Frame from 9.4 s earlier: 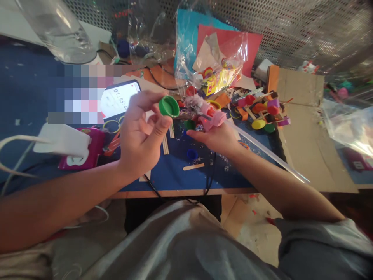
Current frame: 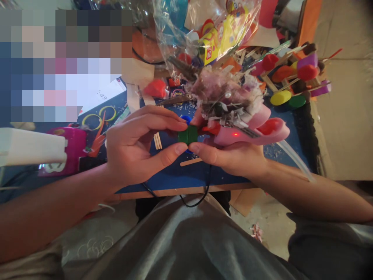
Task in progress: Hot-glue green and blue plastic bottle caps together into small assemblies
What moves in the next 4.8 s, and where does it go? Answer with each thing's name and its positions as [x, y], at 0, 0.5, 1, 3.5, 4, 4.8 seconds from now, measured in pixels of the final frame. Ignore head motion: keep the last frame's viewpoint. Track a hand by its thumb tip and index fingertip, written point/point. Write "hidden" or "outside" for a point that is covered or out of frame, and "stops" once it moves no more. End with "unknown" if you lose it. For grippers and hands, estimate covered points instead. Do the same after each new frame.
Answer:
pink hot glue gun: hidden hidden [233, 108] [217, 120] [219, 121] [216, 115]
green bottle cap: [184, 135] [184, 134] [183, 130] [178, 136] [180, 139] [174, 130]
green bottle cap: hidden hidden [187, 130] [181, 138] [184, 144] [179, 135]
left hand: [190, 150]/[189, 127] [192, 145]/[188, 126] [192, 140]/[186, 122] [193, 152]/[189, 142] [197, 153]/[186, 146] [194, 133]/[186, 124]

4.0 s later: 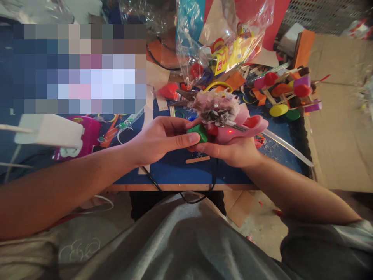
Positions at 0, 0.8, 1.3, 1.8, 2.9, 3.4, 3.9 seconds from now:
pink hot glue gun: [227, 121] [226, 115] [223, 107] [218, 108] [243, 99] [245, 107] [259, 107]
green bottle cap: [195, 132] [189, 125] [177, 117] [185, 134] [184, 121] [184, 121] hidden
green bottle cap: [202, 134] [196, 127] [176, 122] [181, 138] [190, 122] [190, 122] hidden
blue bottle cap: [193, 119] [193, 119] [193, 119] [193, 119] [204, 115] [198, 120] [203, 122]
left hand: [211, 144]/[196, 141] [206, 128]/[197, 122] [202, 125]/[192, 110] [187, 143]/[191, 133] [180, 127]/[189, 109] [198, 131]/[190, 109] [199, 138]/[187, 119]
right hand: [190, 148]/[187, 131] [188, 140]/[205, 133] [194, 120]/[204, 116] [192, 123]/[198, 117] [216, 108]/[216, 106] [218, 121]/[219, 116] [228, 122]/[229, 120]

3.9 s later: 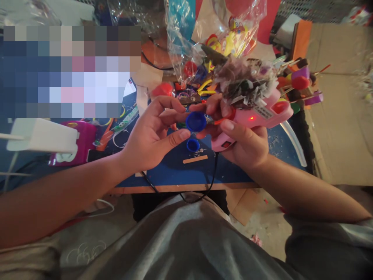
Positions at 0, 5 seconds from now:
left hand: [192, 137]/[180, 119] [190, 139]/[188, 120]

